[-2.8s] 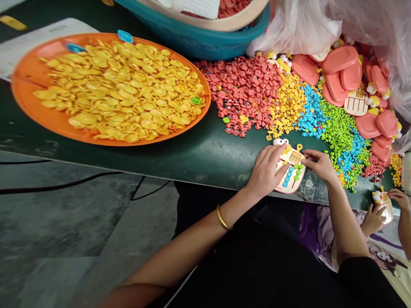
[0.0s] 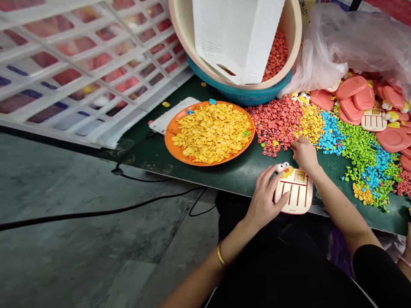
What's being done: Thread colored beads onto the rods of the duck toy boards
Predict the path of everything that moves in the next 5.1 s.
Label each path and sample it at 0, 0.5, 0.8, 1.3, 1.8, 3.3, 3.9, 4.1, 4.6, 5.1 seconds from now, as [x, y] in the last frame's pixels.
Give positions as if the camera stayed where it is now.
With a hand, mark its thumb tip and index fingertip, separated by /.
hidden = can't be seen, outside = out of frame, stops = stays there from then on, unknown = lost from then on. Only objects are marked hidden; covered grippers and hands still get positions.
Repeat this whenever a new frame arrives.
cream and pink duck toy board: [294, 191] [303, 187] [304, 188] [305, 190] [305, 188] [306, 189] [304, 189] [305, 186] [305, 187] [303, 184]
left hand: [288, 192]/[284, 171] [298, 194]/[301, 172] [298, 193]/[300, 171] [298, 193]/[302, 173] stops
right hand: [293, 145]/[291, 148] [314, 178]/[306, 174] [317, 180]/[309, 178] [317, 183]/[313, 180] [314, 193]/[310, 190] [311, 187]/[308, 187] [311, 183]/[315, 177] [310, 181]/[314, 170] [311, 181]/[313, 167] [310, 179]/[311, 164]

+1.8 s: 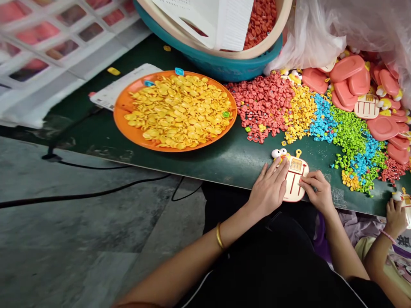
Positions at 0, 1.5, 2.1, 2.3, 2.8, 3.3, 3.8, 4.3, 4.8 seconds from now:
right hand: [302, 183]/[298, 181] [299, 177]/[296, 177] [299, 173]/[304, 168] [298, 172]/[303, 160] [300, 171]/[302, 157] [299, 169]/[300, 154] [301, 167]/[299, 154] [302, 161]/[296, 154] [304, 162]/[300, 159]

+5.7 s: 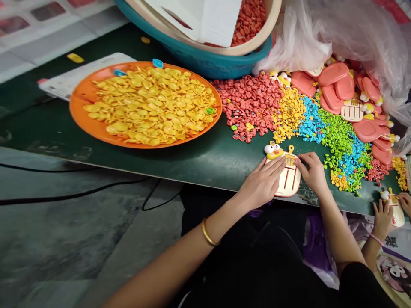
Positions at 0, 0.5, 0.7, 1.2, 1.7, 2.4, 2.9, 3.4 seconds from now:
small red bead: hidden hidden hidden [299, 161] [297, 160] [294, 159] [223, 109] hidden
right hand: [298, 161]/[297, 155] [298, 163]/[295, 161] [297, 161]/[296, 163] [302, 162]/[297, 162] [304, 148]/[302, 145] [293, 163]/[291, 158] [289, 166]/[292, 149] [289, 142]/[286, 144]

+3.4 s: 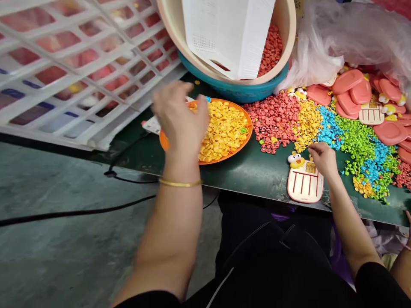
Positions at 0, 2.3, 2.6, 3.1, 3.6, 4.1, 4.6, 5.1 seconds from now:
right hand: [310, 149]/[307, 150] [337, 175]/[338, 172] [332, 173]/[330, 171] [335, 171]/[332, 168] [330, 170]/[326, 167] [320, 174]/[313, 175] [296, 136]/[293, 138] [322, 166]/[316, 165]

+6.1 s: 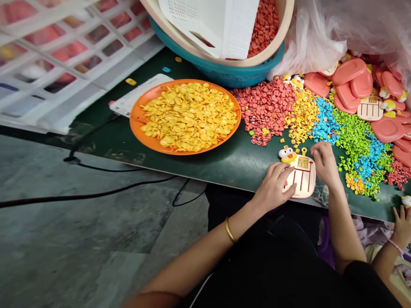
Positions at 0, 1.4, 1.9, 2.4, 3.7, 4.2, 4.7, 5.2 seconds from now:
left hand: [294, 183]/[296, 169] [296, 182]/[289, 182] [298, 182]/[289, 182] [296, 181]/[300, 168] [294, 183]/[303, 174] [294, 180]/[292, 172] [296, 180]/[298, 168] [296, 183]/[304, 174]
right hand: [311, 147]/[305, 150] [323, 157]/[322, 156] [309, 171]/[303, 169] [314, 161]/[311, 161] [284, 143]/[283, 144] [310, 160]/[303, 159] [294, 149]/[290, 150] [313, 167]/[305, 166]

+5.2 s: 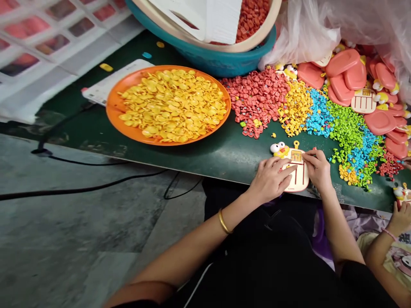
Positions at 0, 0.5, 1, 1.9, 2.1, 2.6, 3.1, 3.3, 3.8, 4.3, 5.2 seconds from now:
left hand: [289, 176]/[297, 168] [294, 180]/[294, 168] [292, 178]/[292, 168] [293, 179]/[299, 164] [292, 177]/[297, 165] [292, 180]/[299, 166] [296, 179]/[294, 166] [298, 177]/[295, 163] [299, 171]/[311, 158] [299, 170]/[300, 156] [302, 170]/[311, 162]
right hand: [307, 160]/[299, 159] [275, 134]/[275, 138] [307, 154]/[300, 150] [308, 153]/[301, 150] [305, 160]/[298, 157] [309, 143]/[307, 140] [311, 153]/[306, 151] [302, 159]/[297, 159] [310, 132]/[308, 133] [305, 163]/[297, 161] [307, 150]/[304, 149]

